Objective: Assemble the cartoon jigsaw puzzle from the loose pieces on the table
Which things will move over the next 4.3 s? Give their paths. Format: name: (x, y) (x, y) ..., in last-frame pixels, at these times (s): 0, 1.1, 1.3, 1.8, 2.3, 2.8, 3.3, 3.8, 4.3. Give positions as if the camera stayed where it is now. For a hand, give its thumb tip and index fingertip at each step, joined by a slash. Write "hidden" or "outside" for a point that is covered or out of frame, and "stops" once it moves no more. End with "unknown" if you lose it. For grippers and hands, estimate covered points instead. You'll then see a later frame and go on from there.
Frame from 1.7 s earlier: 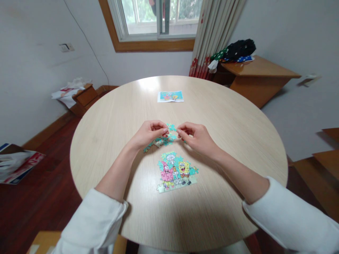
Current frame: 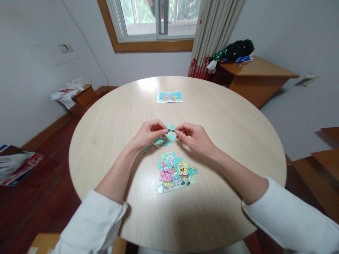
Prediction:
turquoise puzzle piece: (168, 131) (168, 129) (168, 129) (148, 117) (142, 118) (144, 117) (144, 117) (147, 117) (150, 121)
turquoise puzzle piece: (173, 131) (173, 129) (173, 129) (184, 132) (188, 134) (188, 133) (185, 135) (181, 135) (181, 136)
left hand: (168, 132)/(165, 132) (169, 132)/(165, 131) (168, 132)/(165, 131) (147, 118)/(142, 121) (140, 118)/(137, 118) (145, 116)/(143, 114) (146, 119)/(145, 113) (147, 120)/(147, 113) (149, 123)/(150, 115)
right hand: (174, 132)/(173, 136) (175, 131)/(173, 134) (175, 132)/(172, 134) (186, 130)/(181, 131) (191, 134)/(189, 135) (187, 135)/(186, 134) (189, 136)/(182, 136) (186, 134)/(179, 134) (182, 137)/(181, 137)

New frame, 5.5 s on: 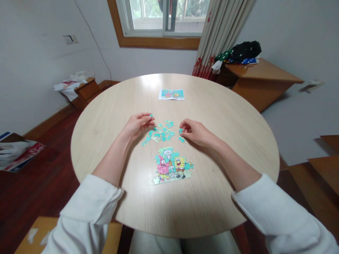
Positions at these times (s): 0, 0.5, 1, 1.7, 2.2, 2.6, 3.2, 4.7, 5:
turquoise puzzle piece: (181, 131) (181, 130) (180, 130) (176, 131) (176, 131) (177, 131) (175, 133) stops
left hand: (151, 118)/(151, 116) (152, 117)/(151, 117) (151, 116)/(148, 119) (150, 114)/(152, 117) (154, 116)/(155, 119) (156, 119)/(156, 120) (157, 120)/(150, 123) stops
right hand: (181, 134)/(181, 130) (182, 134)/(179, 130) (181, 131)/(178, 130) (178, 130)/(173, 130) (177, 131)/(173, 131) (178, 131)/(173, 133) (176, 134)/(173, 135) stops

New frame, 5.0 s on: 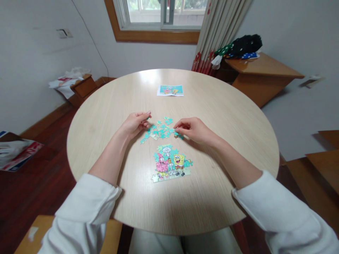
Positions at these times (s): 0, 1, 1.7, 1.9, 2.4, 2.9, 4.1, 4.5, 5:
partly assembled cartoon puzzle: (170, 163) (170, 163) (169, 155) (169, 156) (168, 148) (166, 138) (174, 130) stops
turquoise puzzle piece: (149, 116) (153, 118) (155, 118) (156, 118) (156, 118) (158, 119) (162, 122) (161, 122) (157, 118)
turquoise puzzle piece: (174, 131) (178, 152) (170, 157) (170, 157) (168, 149) (167, 139) (183, 120) (182, 123) (180, 122)
left hand: (152, 113)/(150, 118) (152, 116)/(154, 119) (153, 117)/(155, 121) (154, 118)/(155, 121) (155, 119)/(156, 120) (157, 122)/(158, 122) (160, 124)/(162, 123) (159, 124)/(160, 124) (156, 121)/(157, 120)
right hand: (174, 131)/(173, 132) (177, 152)/(177, 150) (168, 157)/(168, 154) (167, 157)/(168, 153) (166, 148)/(166, 146) (165, 137)/(165, 136) (180, 116)/(181, 118) (178, 121)/(179, 122) (178, 118)/(178, 119)

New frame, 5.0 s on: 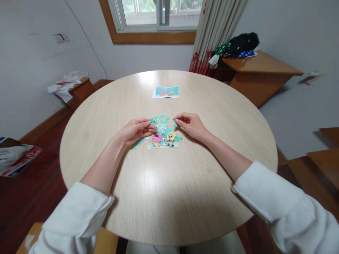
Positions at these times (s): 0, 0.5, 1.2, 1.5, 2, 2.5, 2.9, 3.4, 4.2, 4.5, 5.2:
left hand: (151, 124)/(152, 123) (153, 123)/(154, 122) (153, 124)/(155, 123) (154, 124)/(154, 123) (154, 124)/(155, 123) (153, 125)/(154, 124) (154, 124)/(154, 123) (154, 124)/(154, 123) (156, 122)/(155, 120) (158, 123)/(159, 121) (154, 122)/(154, 119)

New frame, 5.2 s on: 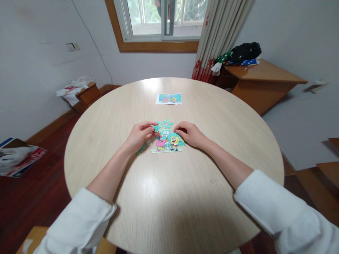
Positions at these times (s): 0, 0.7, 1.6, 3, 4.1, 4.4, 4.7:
partly assembled cartoon puzzle: (168, 141) (168, 141) (168, 141) (168, 141) (173, 143) (175, 146) (175, 147)
left hand: (157, 129)/(157, 126) (158, 129)/(155, 127) (156, 129)/(155, 123) (151, 124)/(152, 121) (155, 128)/(152, 122) stops
right hand: (176, 131)/(174, 133) (177, 131)/(174, 133) (177, 131)/(174, 133) (177, 131)/(174, 134) (176, 139)/(170, 133) (177, 142)/(171, 133) (177, 139)/(172, 132)

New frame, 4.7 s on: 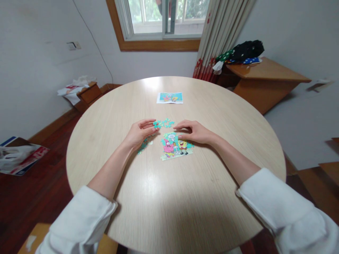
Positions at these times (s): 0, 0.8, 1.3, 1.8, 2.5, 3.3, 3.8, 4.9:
right hand: (177, 138)/(173, 131) (201, 116)/(196, 117) (189, 124)/(185, 121) (188, 127)/(186, 125) (188, 127)/(188, 126) (187, 127)/(189, 126) (188, 123)/(185, 120) (188, 124)/(185, 119)

